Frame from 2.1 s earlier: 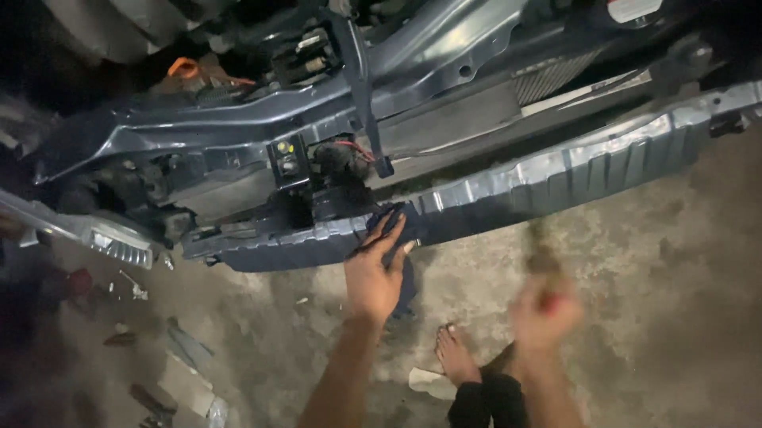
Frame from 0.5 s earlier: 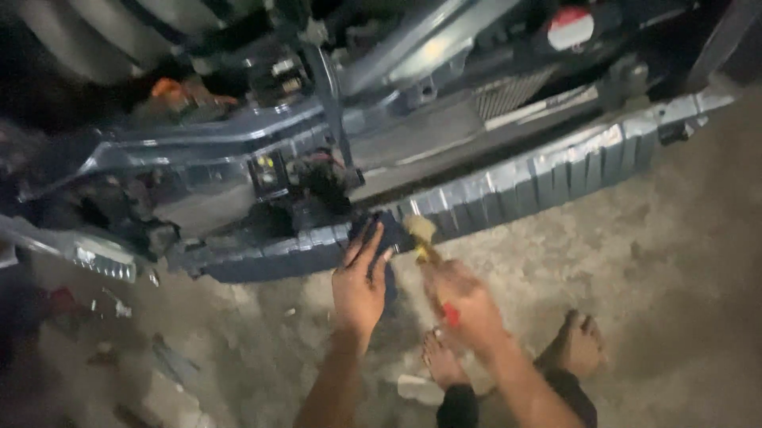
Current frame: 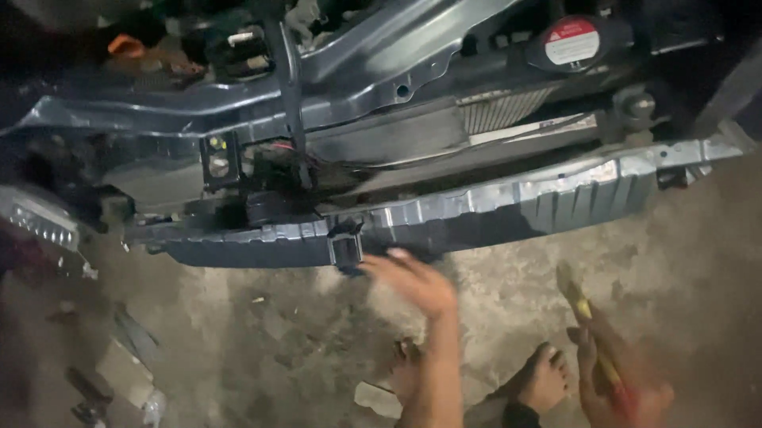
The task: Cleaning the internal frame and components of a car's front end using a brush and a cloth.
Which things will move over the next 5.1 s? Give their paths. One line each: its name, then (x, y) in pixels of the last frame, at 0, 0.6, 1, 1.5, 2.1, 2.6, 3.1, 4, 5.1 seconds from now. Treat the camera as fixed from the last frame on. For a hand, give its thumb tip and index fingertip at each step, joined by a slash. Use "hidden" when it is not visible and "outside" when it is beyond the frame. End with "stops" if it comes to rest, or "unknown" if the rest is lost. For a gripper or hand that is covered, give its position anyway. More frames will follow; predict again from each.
yellow paintbrush with red tip: (589, 327) (590, 316) (592, 318) (558, 284) (550, 237) (605, 218) (744, 229) (627, 274) (667, 257)
dark blue cloth: (387, 256) (489, 212) (391, 224) (377, 233) (381, 236) (380, 237) (380, 240) (382, 236) (390, 231)
left hand: (404, 257)/(368, 262) (512, 251)/(525, 217) (421, 247)/(433, 224) (388, 269)/(409, 233) (399, 275)/(416, 233) (402, 264)/(417, 236) (396, 268)/(416, 235) (404, 267)/(414, 233) (408, 267)/(418, 237)
right hand: (588, 333)/(588, 307) (591, 324)/(590, 310) (589, 325)/(592, 305) (551, 296)/(548, 280) (574, 247)/(568, 247) (613, 239)/(613, 242) (696, 231)/(709, 207) (620, 291)/(620, 279) (691, 273)/(677, 263)

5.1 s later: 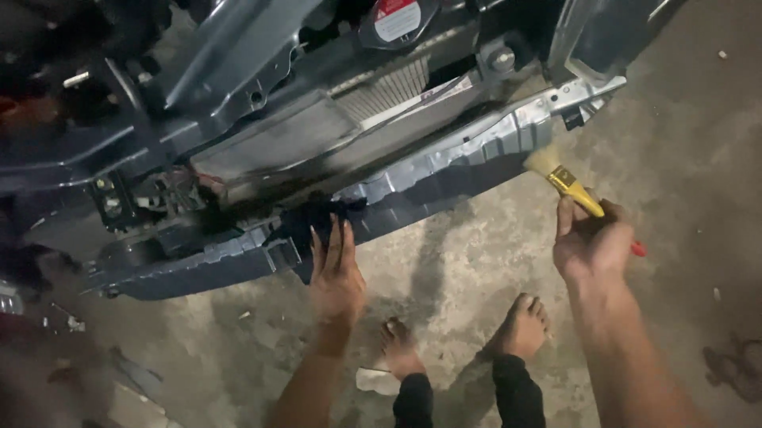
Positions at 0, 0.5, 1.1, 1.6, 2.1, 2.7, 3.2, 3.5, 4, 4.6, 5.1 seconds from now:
yellow paintbrush with red tip: (576, 194) (520, 214) (426, 252) (577, 272) (615, 259) (610, 276) (625, 265) (635, 275) (664, 157) (554, 146) (560, 143)
dark blue cloth: (319, 228) (322, 229) (320, 232) (497, 177) (441, 204) (405, 196) (531, 139) (641, 71) (372, 206) (327, 260) (362, 187)
left hand: (346, 258)/(346, 228) (348, 255)/(348, 225) (340, 276)/(352, 229) (478, 211)/(526, 197) (450, 228)/(473, 221) (420, 221)/(454, 208) (535, 151)/(577, 133) (602, 103)/(669, 82) (365, 237)/(392, 204) (328, 294)/(343, 256) (388, 208)/(380, 165)
right hand: (599, 204)/(586, 197) (531, 216)/(520, 218) (442, 248)/(433, 246) (599, 278)/(583, 266) (643, 266)/(626, 257) (634, 282)/(625, 274) (652, 267)/(633, 261) (665, 283)/(646, 274) (651, 168)/(640, 153) (510, 188)/(510, 181) (544, 156)/(537, 155)

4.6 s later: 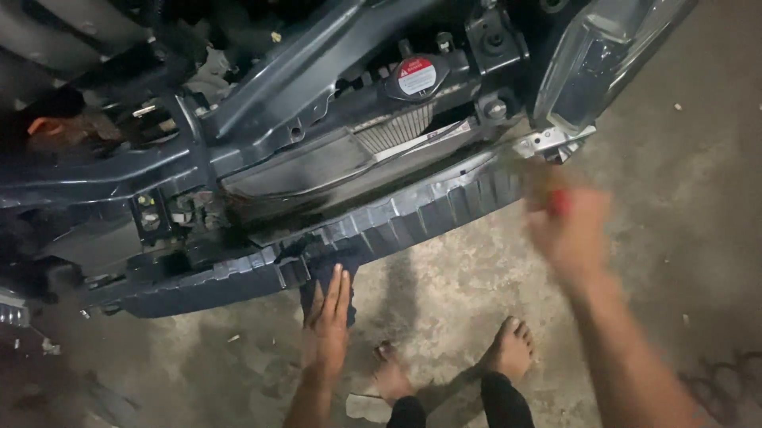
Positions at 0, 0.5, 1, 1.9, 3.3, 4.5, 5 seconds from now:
yellow paintbrush with red tip: (538, 178) (544, 176) (628, 163) (658, 181) (676, 154) (694, 58) (673, 59)
dark blue cloth: (331, 276) (371, 208) (383, 211) (384, 215) (427, 198) (553, 168) (554, 158)
left hand: (329, 309)/(347, 273) (393, 228)/(389, 189) (397, 223)/(389, 192) (394, 234)/(388, 198) (449, 223)/(447, 190) (572, 175)/(554, 132) (581, 156)/(559, 129)
right hand: (501, 213)/(501, 207) (531, 186)/(525, 185) (601, 175)/(601, 173) (672, 174)/(657, 182) (677, 146)/(651, 164) (684, 63)/(674, 64) (675, 43)/(663, 44)

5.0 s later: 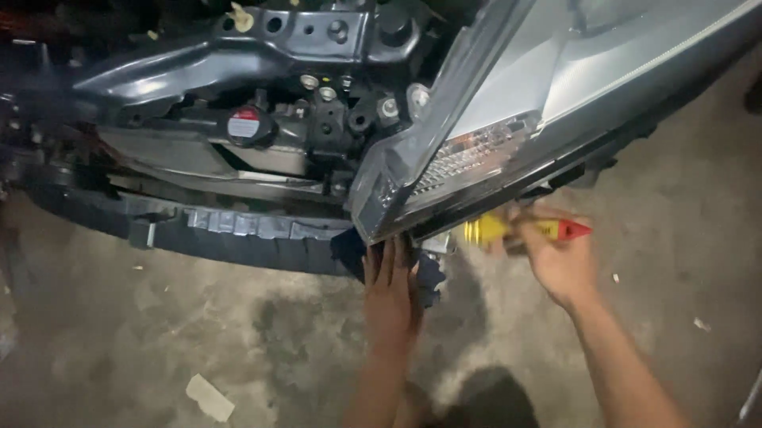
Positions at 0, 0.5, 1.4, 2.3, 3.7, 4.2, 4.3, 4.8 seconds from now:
yellow paintbrush with red tip: (514, 228) (514, 226) (531, 254) (506, 302) (455, 317) (513, 263) (513, 252) (525, 238)
dark blue cloth: (383, 259) (393, 264) (397, 281) (398, 285) (391, 291) (389, 287) stops
left hand: (411, 270)/(398, 236) (417, 270)/(399, 245) (429, 276)/(411, 250) (413, 287)/(414, 262) (408, 299)/(415, 262) (409, 292)/(412, 255) (405, 296)/(417, 258) (403, 295)/(416, 257)
right hand: (519, 216)/(514, 211) (508, 208)/(508, 222) (518, 264)/(512, 260) (502, 306)/(497, 299) (457, 322)/(459, 312) (527, 254)/(525, 263) (532, 247)/(529, 254) (553, 231)/(542, 232)

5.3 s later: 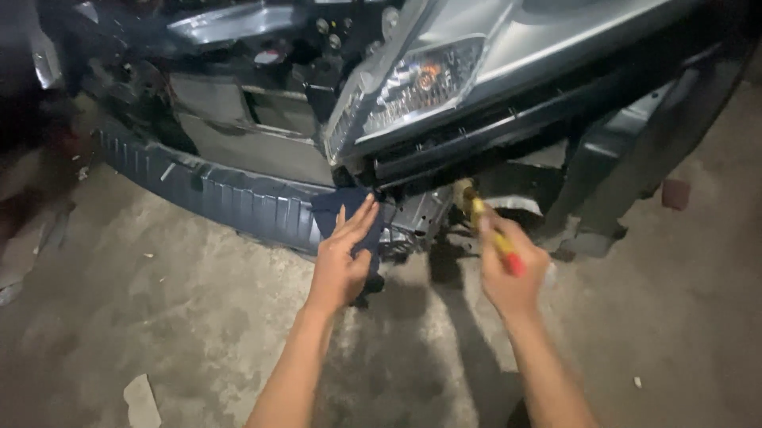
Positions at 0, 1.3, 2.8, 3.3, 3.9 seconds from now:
yellow paintbrush with red tip: (486, 224) (487, 235) (471, 215) (447, 223) (465, 203)
right hand: (486, 228)/(483, 231) (495, 237)/(484, 247) (452, 234)/(454, 219) (445, 247)/(444, 229) (451, 234)/(445, 215)

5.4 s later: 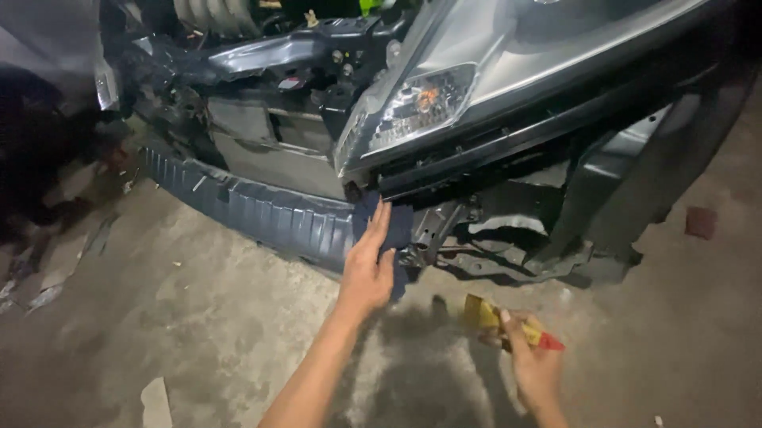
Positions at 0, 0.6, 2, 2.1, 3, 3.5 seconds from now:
yellow paintbrush with red tip: (506, 323) (474, 322) (527, 319) (539, 298) (503, 229) (494, 244)
dark blue cloth: (383, 234) (444, 220) (426, 229) (416, 233) (413, 220) (412, 221)
left hand: (390, 244)/(384, 204) (444, 239)/(466, 210) (425, 251)/(445, 233) (421, 255)/(429, 222) (433, 252)/(430, 219) (436, 250)/(430, 217)
right hand: (504, 313)/(495, 320) (480, 315)/(470, 317) (527, 314)/(516, 315) (536, 297)/(525, 292) (497, 247)/(503, 231) (488, 262)/(489, 255)

